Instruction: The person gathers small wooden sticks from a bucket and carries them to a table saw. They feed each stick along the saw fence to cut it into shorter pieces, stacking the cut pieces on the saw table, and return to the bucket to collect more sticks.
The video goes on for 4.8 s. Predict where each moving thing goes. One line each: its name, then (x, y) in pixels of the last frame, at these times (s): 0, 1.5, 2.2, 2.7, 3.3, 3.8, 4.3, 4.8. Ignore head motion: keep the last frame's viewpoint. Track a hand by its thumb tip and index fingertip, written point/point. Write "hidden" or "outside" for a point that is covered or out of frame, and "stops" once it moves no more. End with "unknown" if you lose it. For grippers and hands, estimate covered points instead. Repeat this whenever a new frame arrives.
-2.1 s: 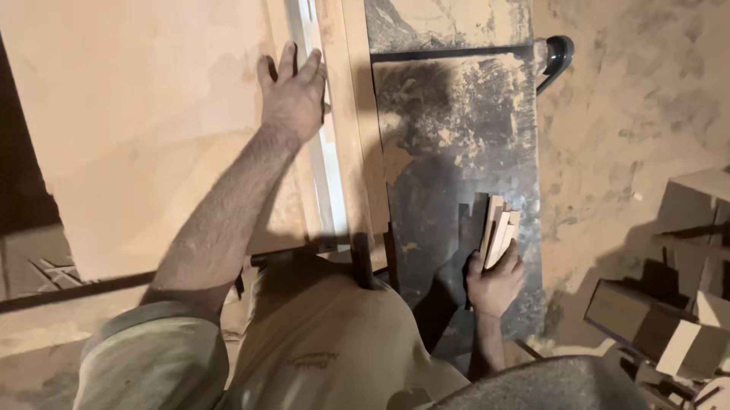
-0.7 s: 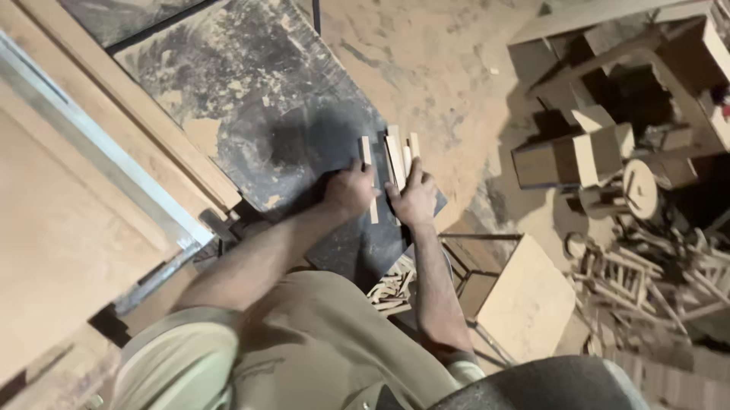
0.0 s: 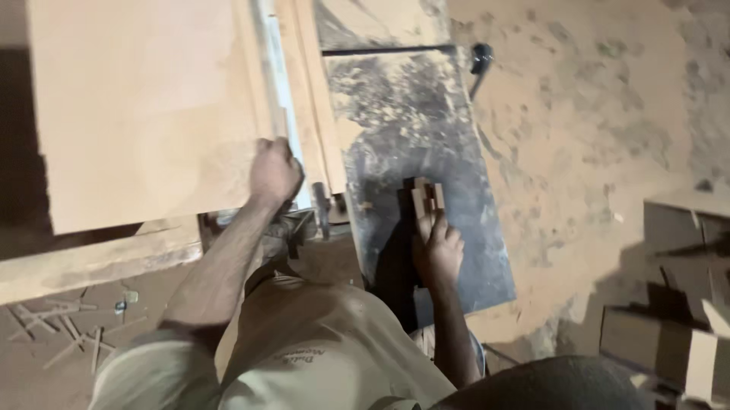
bundle of wooden sticks: (428, 208) (418, 210) (461, 216) (436, 196) (436, 189) (437, 191) stops
thin wooden stick: (283, 139) (280, 68) hidden hidden hidden hidden hidden hidden
thin wooden stick: hidden hidden (401, 246) (391, 233) (294, 135) (297, 143) (285, 87) (273, 21)
left hand: (294, 157)/(290, 147) (279, 65)/(272, 25) (368, 146)/(373, 137) (406, 223)/(410, 204) (298, 154)/(297, 132) (302, 162)/(290, 122) (290, 106)/(278, 66) (272, 31)/outside
right hand: (417, 235)/(442, 212) (406, 235)/(436, 209) (437, 234)/(479, 223) (417, 219)/(448, 201) (419, 217)/(448, 195) (423, 217)/(449, 198) stops

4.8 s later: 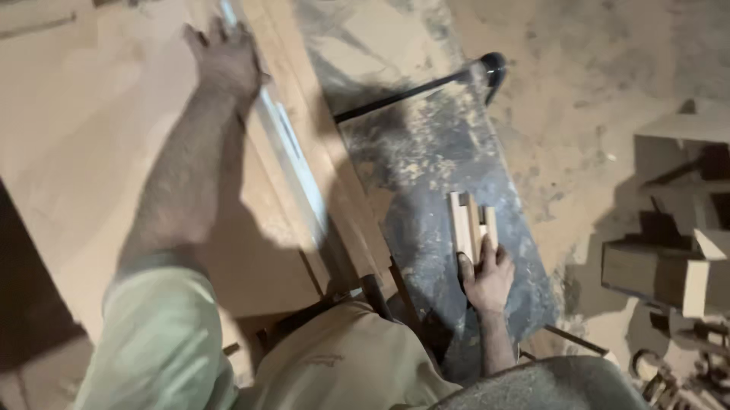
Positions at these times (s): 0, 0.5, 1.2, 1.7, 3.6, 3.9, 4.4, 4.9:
bundle of wooden sticks: (471, 231) (481, 230) (466, 219) (436, 222) (440, 244) (485, 260) (479, 275) (455, 240)
thin wooden stick: (486, 267) (486, 267) (461, 240) (336, 239) hidden hidden hidden hidden
thin wooden stick: hidden hidden hidden hidden hidden (471, 250) (365, 238) (331, 203)
left hand: (264, 79)/(243, 29) (403, 142)/(408, 138) (427, 225)/(428, 204) (329, 226)/(322, 211) (296, 78)/(296, 52) (456, 257)/(467, 247) (375, 248)/(373, 239) (338, 216)/(332, 204)
right hand: (463, 257)/(488, 237) (473, 253)/(496, 235) (464, 249)/(490, 220) (445, 239)/(440, 212) (442, 269)/(461, 253) (461, 266)/(477, 257) (451, 281)/(471, 273) (451, 270)/(464, 244)

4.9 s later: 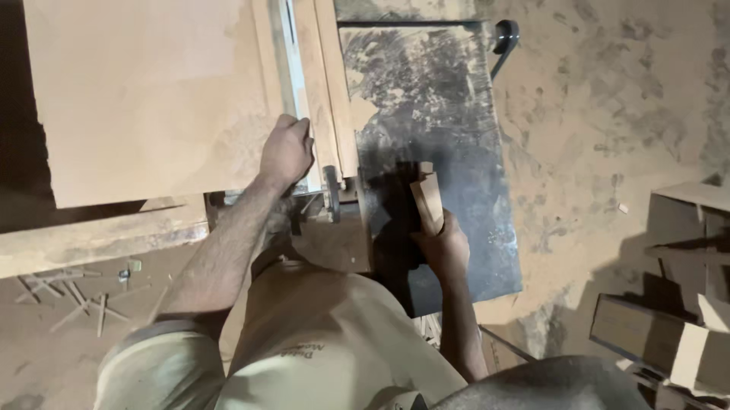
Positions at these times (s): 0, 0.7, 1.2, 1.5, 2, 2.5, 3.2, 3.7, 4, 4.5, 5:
bundle of wooden sticks: (428, 202) (426, 213) (424, 207) (423, 199) (430, 201) (424, 205) (418, 210) (412, 218) (421, 221) (415, 216) (421, 205)
thin wooden stick: (303, 123) (297, 66) (292, 33) hidden hidden hidden hidden hidden hidden hidden hidden
thin wooden stick: hidden hidden hidden hidden (418, 166) (289, 113) (302, 90) (294, 46) (295, 16) hidden hidden
left hand: (307, 139)/(305, 125) (295, 86)/(294, 58) (279, 33)/(285, 5) unknown
right hand: (415, 234)/(437, 210) (424, 247)/(439, 220) (420, 240)/(441, 213) (414, 225)/(437, 204) (397, 231)/(413, 211) (423, 236)/(436, 211) (418, 248)/(436, 225) (414, 251)/(431, 233) (409, 252)/(415, 244) (393, 250)/(395, 229) (395, 230)/(393, 222)

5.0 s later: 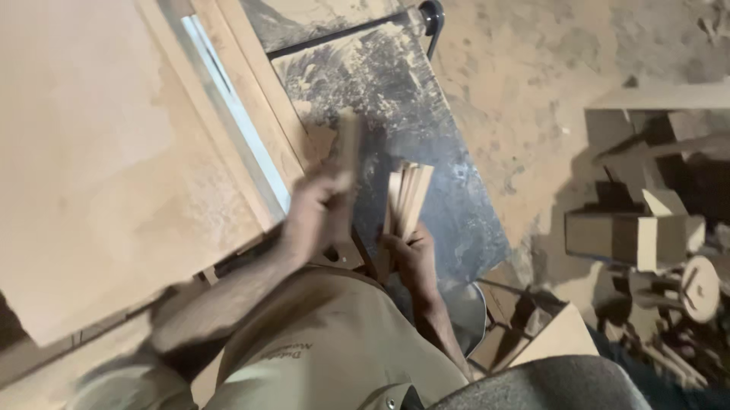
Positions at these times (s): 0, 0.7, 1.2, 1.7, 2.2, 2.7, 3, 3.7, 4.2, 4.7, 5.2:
bundle of wooden sticks: (406, 207) (403, 215) (406, 216) (402, 208) (390, 193) (385, 180) (402, 209) (402, 215) (416, 230) (407, 218) (381, 175)
thin wooden stick: (346, 159) (269, 166) (246, 117) (223, 67) hidden hidden hidden hidden hidden hidden hidden
thin wooden stick: hidden hidden hidden hidden hidden (317, 161) (241, 151) (248, 125) (224, 76) hidden hidden
left hand: (333, 186)/(340, 175) (266, 171)/(252, 146) (239, 122)/(228, 94) (210, 69)/(198, 37) outside (320, 173)/(322, 149) (261, 161)/(250, 146) (251, 132)/(239, 109) (222, 80)/(210, 53) outside (358, 186)/(352, 152)
right hand: (390, 238)/(385, 230) (419, 248)/(423, 227) (420, 247)/(425, 230) (411, 234)/(419, 216) (375, 222)/(378, 210) (374, 219)/(377, 208) (409, 235)/(415, 215) (418, 244)/(421, 231) (419, 257)/(428, 244) (413, 249)/(423, 234) (367, 213)/(363, 199)

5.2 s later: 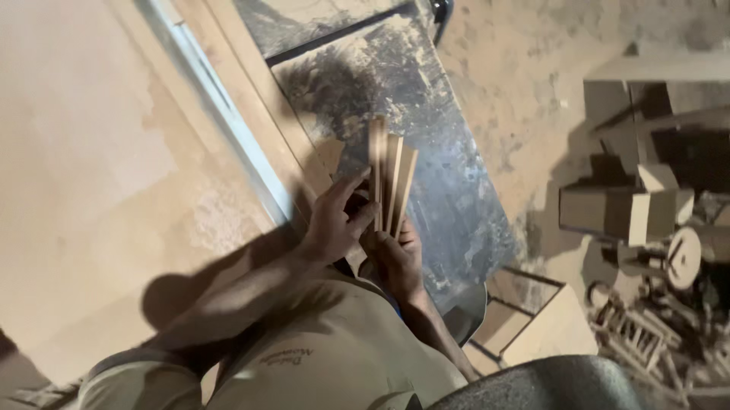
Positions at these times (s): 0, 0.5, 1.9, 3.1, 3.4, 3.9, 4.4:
bundle of wooden sticks: (397, 194) (411, 209) (422, 215) (397, 201) (398, 206) (392, 200) (384, 188)
thin wooden stick: (376, 171) (260, 174) (262, 175) (246, 116) (233, 94) (195, 32) hidden
left hand: (372, 204)/(366, 168) (276, 190)/(263, 171) (269, 184)/(245, 151) (259, 137)/(228, 93) (245, 117)/(215, 71) (207, 54)/(177, 6) (322, 152)/(332, 145)
right hand: (384, 234)/(378, 218) (418, 243)/(423, 230) (425, 245)/(424, 236) (414, 234)/(419, 219) (414, 237)/(418, 222) (406, 233)/(410, 217) (384, 228)/(375, 211)

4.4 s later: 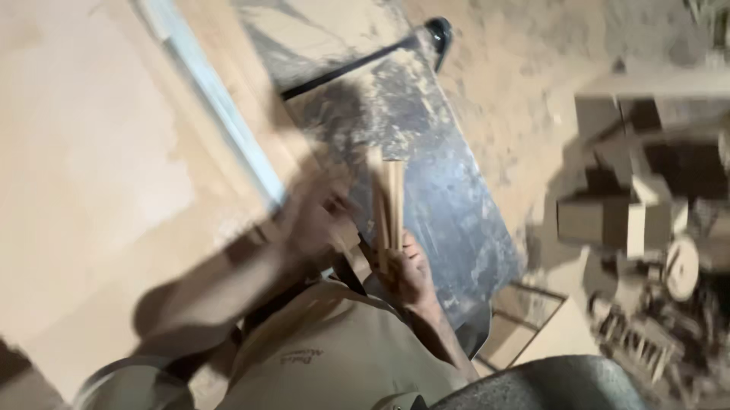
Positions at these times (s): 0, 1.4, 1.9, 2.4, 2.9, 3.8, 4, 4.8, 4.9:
bundle of wooden sticks: (392, 212) (406, 238) (409, 248) (407, 229) (380, 218) (406, 229) (407, 229) (414, 245) (414, 239)
thin wooden stick: (378, 199) (270, 167) (240, 125) hidden hidden hidden hidden hidden hidden
thin wooden stick: hidden hidden hidden hidden (363, 220) (284, 193) (269, 169) (217, 87) hidden
left hand: (333, 181)/(341, 172) (283, 187)/(254, 152) (249, 139)/(218, 104) (185, 8)/outside (367, 226)/(350, 193) (295, 211)/(271, 173) (283, 187)/(257, 149) (215, 88)/(190, 48) (193, 49)/(162, 12)
right hand: (393, 251)/(384, 234) (415, 269)/(421, 254) (420, 275)/(424, 261) (415, 263)/(419, 249) (391, 250)/(386, 234) (413, 258)/(415, 248) (416, 260)/(418, 250) (424, 271)/(426, 261) (424, 268)/(427, 255)

